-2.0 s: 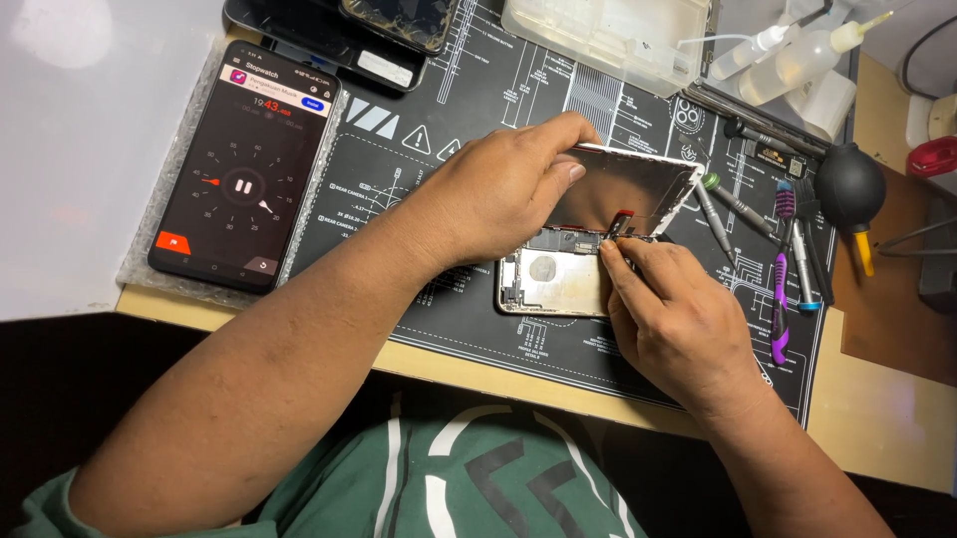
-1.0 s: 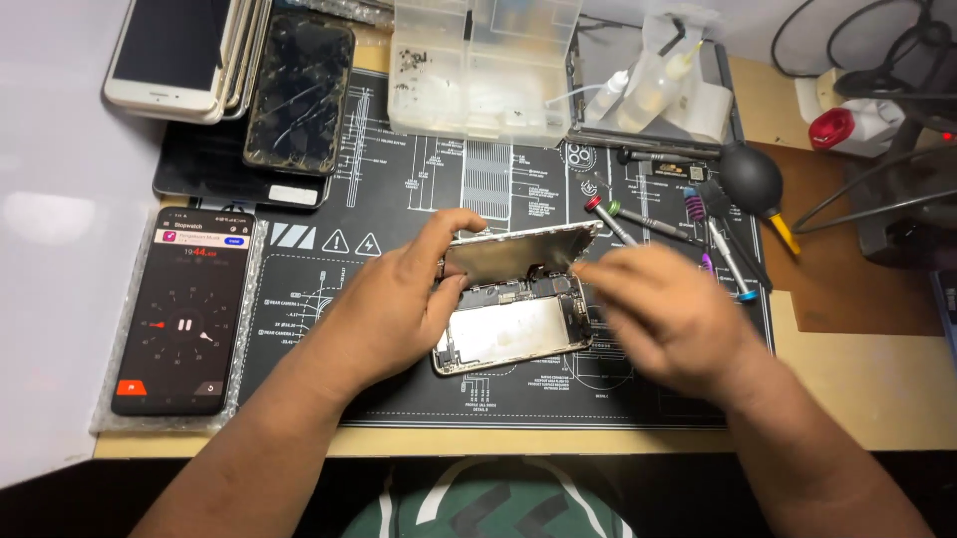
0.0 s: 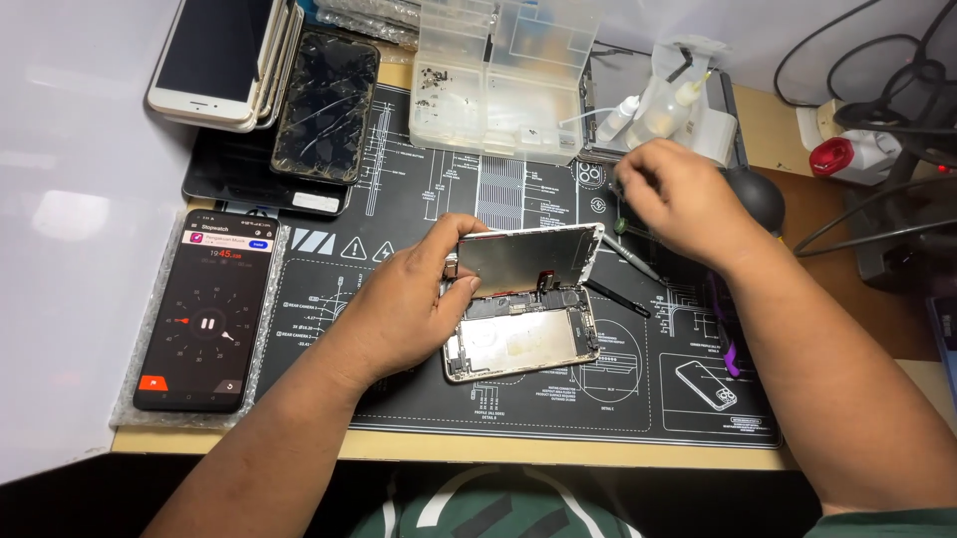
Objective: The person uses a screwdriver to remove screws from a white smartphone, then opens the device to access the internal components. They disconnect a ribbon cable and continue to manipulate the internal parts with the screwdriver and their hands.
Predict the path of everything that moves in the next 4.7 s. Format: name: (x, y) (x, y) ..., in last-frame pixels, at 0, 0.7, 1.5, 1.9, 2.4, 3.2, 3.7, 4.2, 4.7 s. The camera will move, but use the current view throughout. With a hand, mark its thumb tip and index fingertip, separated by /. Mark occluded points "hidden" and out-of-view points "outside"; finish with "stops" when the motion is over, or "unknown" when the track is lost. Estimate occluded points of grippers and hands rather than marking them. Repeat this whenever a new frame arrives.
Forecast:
white smartphone: (522, 300) (516, 301) (511, 303) (511, 303) (513, 304) (522, 307) (529, 304) (533, 312) (534, 319)
silver screwdriver with red cap: (632, 260) (632, 260) (632, 260) (632, 260) (632, 260) (632, 260) (632, 260) (633, 237) (672, 185)
left hand: (464, 290)/(483, 238) (464, 279)/(486, 229) (464, 280)/(483, 232) (465, 280)/(482, 231) (475, 287)/(484, 236) (516, 307)/(482, 241) (513, 307)/(481, 245) (515, 298)/(485, 262) (502, 308)/(488, 278)
right hand: (626, 176)/(627, 176) (557, 316)/(544, 306) (536, 322)/(525, 310) (522, 311)/(528, 305) (543, 325)/(537, 306) (542, 324)/(534, 305) (657, 259)/(651, 256) (648, 258)/(656, 258) (636, 200)/(640, 189)

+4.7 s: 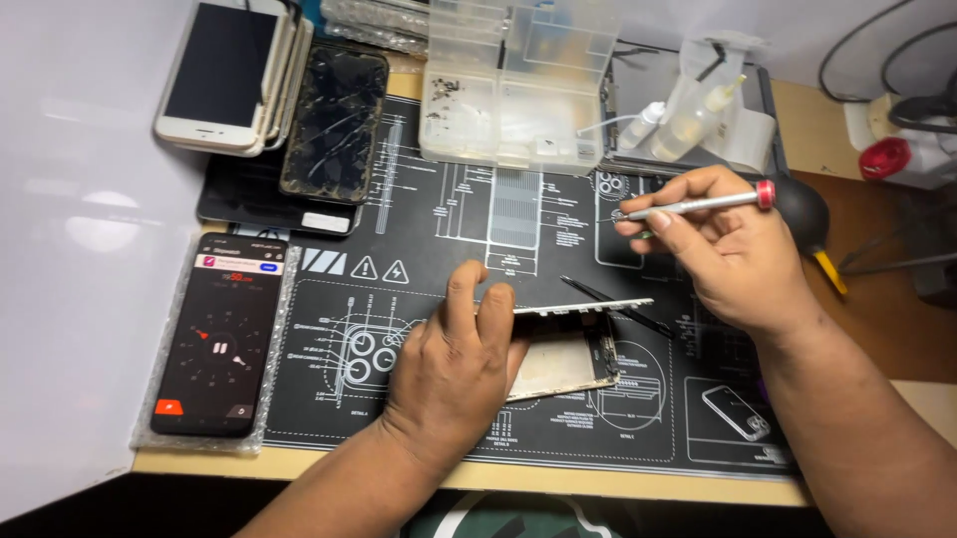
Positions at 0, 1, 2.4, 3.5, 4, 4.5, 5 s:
silver screwdriver with red cap: (698, 205) (565, 182) (562, 184) (631, 329) (622, 326) (615, 331) (608, 333)
left hand: (515, 329)/(499, 302) (474, 311)/(487, 325) (481, 314)/(497, 317) (520, 327)/(481, 291) (521, 325)/(481, 285) (522, 327)/(483, 290) (529, 325)/(485, 286)
right hand: (658, 221)/(663, 208) (534, 214)/(539, 217) (528, 215)/(527, 216) (592, 332)/(594, 329) (587, 330)/(587, 327) (583, 334)/(575, 325) (577, 338)/(578, 323)

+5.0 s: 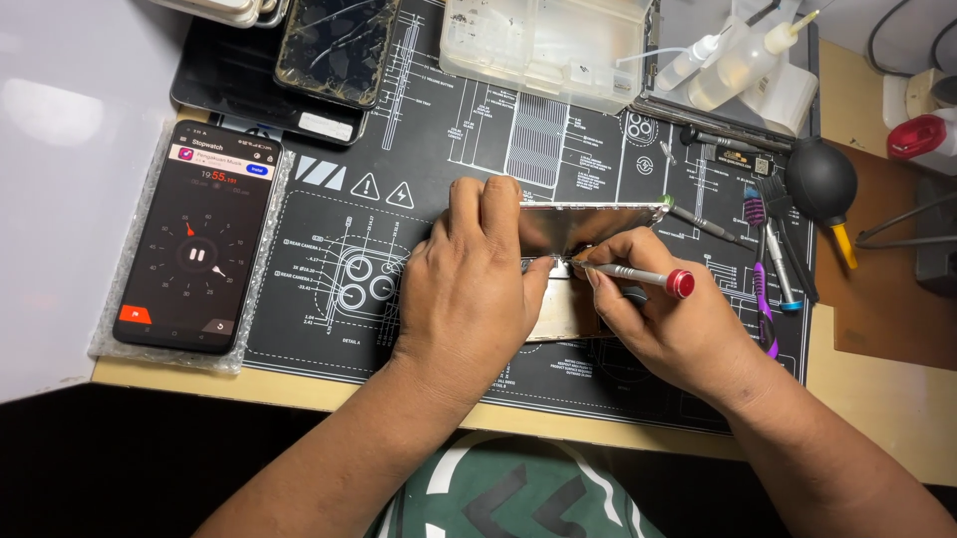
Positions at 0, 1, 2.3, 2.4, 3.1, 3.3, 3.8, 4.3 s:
silver screwdriver with red cap: (636, 275) (607, 258) (609, 248) (610, 247) (614, 245) (618, 245) (597, 317) (581, 305)
left hand: (545, 263)/(508, 212) (540, 270)/(511, 201) (540, 270)/(515, 198) (539, 269)/(514, 197) (552, 271)/(513, 198) (551, 273)/(513, 195) (525, 260)/(517, 203) (535, 270)/(512, 196)
right hand: (596, 280)/(598, 266) (607, 275)/(631, 246) (611, 247)/(629, 214) (605, 247)/(629, 216) (606, 246)/(635, 212) (604, 248)/(638, 216) (592, 309)/(593, 285) (581, 284)/(576, 270)

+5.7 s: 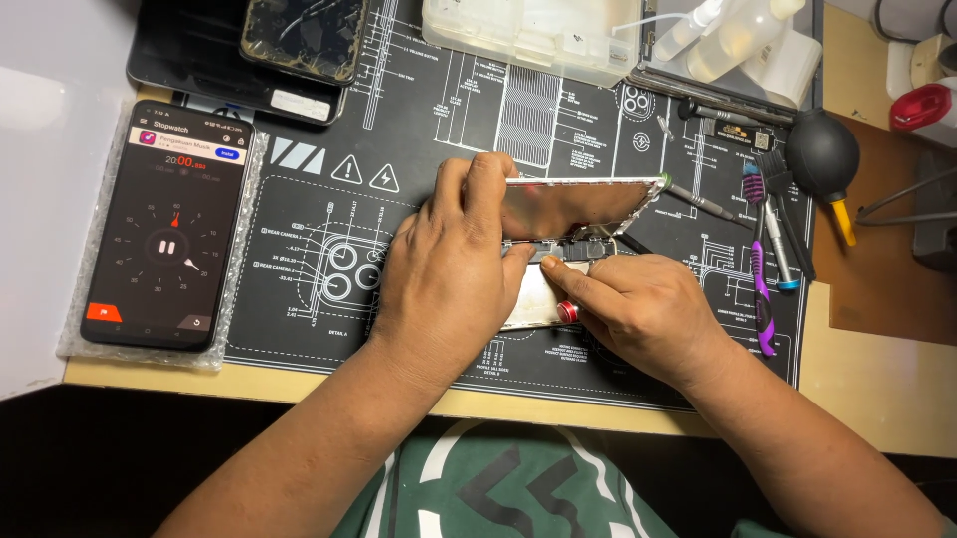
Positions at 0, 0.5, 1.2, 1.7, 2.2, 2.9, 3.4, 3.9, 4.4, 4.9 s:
white smartphone: (549, 251) (549, 250) (550, 250) (554, 255) (561, 259) (564, 266) stops
silver screwdriver with red cap: (567, 309) (571, 311) (570, 310) (570, 309) (790, 372) (687, 138) (663, 143) (670, 130) (692, 126) (719, 121)
left hand: (525, 255)/(507, 183) (526, 254)/(507, 178) (530, 258)/(509, 182) (532, 257)/(512, 190) (526, 258)/(518, 225) (437, 302)/(500, 271) (432, 298)/(500, 271) (433, 303)/(501, 273) (433, 297)/(501, 269) (444, 299)/(510, 271)
right hand: (575, 282)/(547, 265) (580, 282)/(554, 264) (577, 286)/(553, 264) (579, 283)/(553, 263) (751, 338)/(694, 275) (628, 158)/(616, 139) (611, 151)/(598, 145) (626, 134)/(619, 133) (637, 133)/(631, 131) (669, 134)/(668, 146)

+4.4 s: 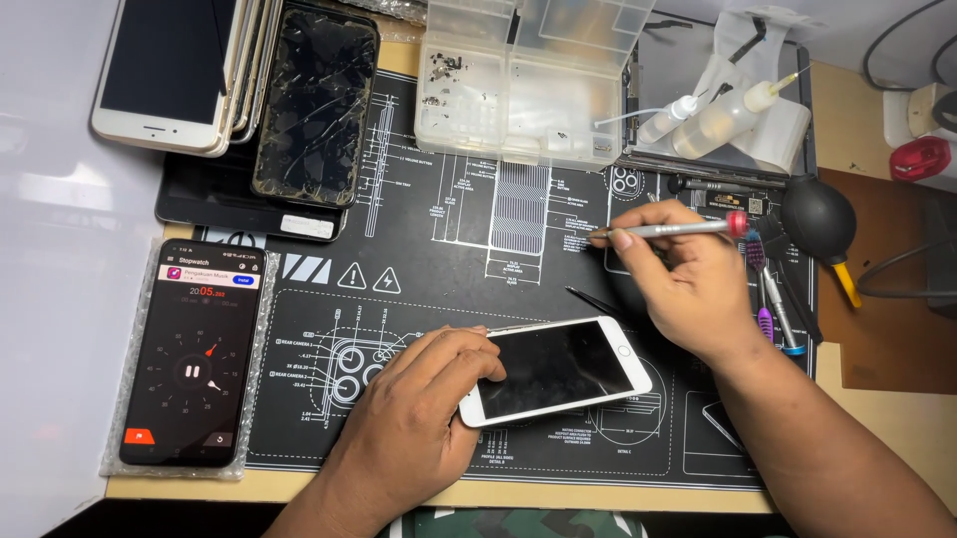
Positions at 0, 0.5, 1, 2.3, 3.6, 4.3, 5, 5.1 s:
white smartphone: (553, 371) (560, 373) (559, 372) (547, 356) (533, 352) stops
silver screwdriver with red cap: (673, 229) (701, 216) (710, 227) (826, 328) (627, 357) (651, 350) (643, 357) (643, 355)
left hand: (433, 405)/(495, 379) (443, 407)/(504, 381) (441, 405)/(501, 378) (485, 343)/(488, 314) (478, 330)/(485, 301) stops
right hand: (620, 235)/(615, 231) (654, 227)/(654, 238) (664, 241)/(656, 242) (750, 322)/(746, 301) (582, 364)/(567, 343) (602, 354)/(593, 340) stops

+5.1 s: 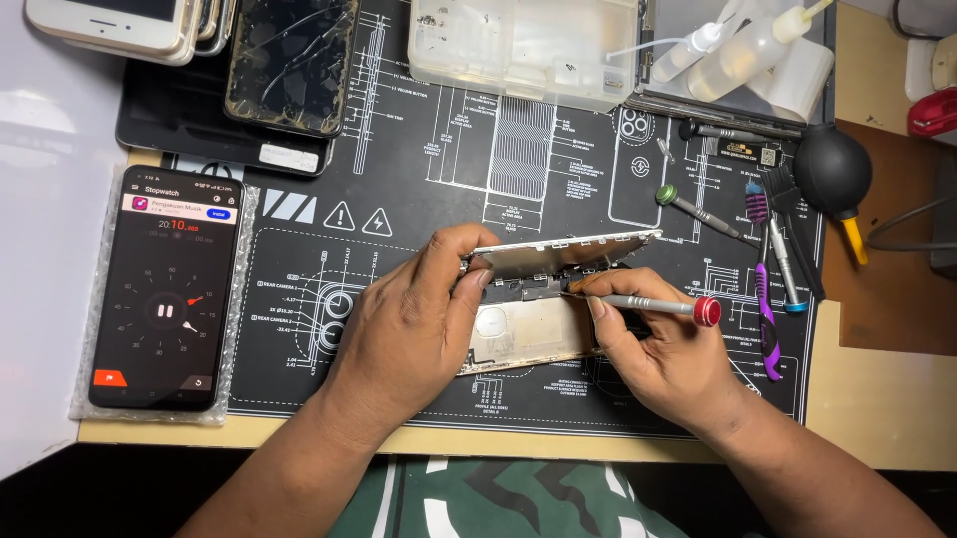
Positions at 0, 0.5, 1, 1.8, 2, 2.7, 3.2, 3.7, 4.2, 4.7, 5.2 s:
silver screwdriver with red cap: (648, 303) (625, 306) (622, 303) (614, 304) (604, 308) (608, 300) (604, 299) (618, 294) (629, 289) (611, 299) (622, 298)
left hand: (477, 276)/(485, 244) (477, 276)/(485, 244) (476, 276)/(484, 243) (476, 276)/(484, 243) (474, 275)/(482, 243) (476, 277)/(485, 245) (474, 275)/(485, 247) (518, 292)/(480, 235) stops
right hand: (602, 308)/(589, 289) (586, 313)/(583, 291) (579, 308)/(691, 300) (621, 318)/(652, 294) (615, 319)/(641, 309) (628, 304)/(657, 301) (604, 313)/(661, 302) (602, 305)/(665, 297) (609, 307)/(673, 289) (602, 311)/(659, 303) (601, 307)/(668, 308)

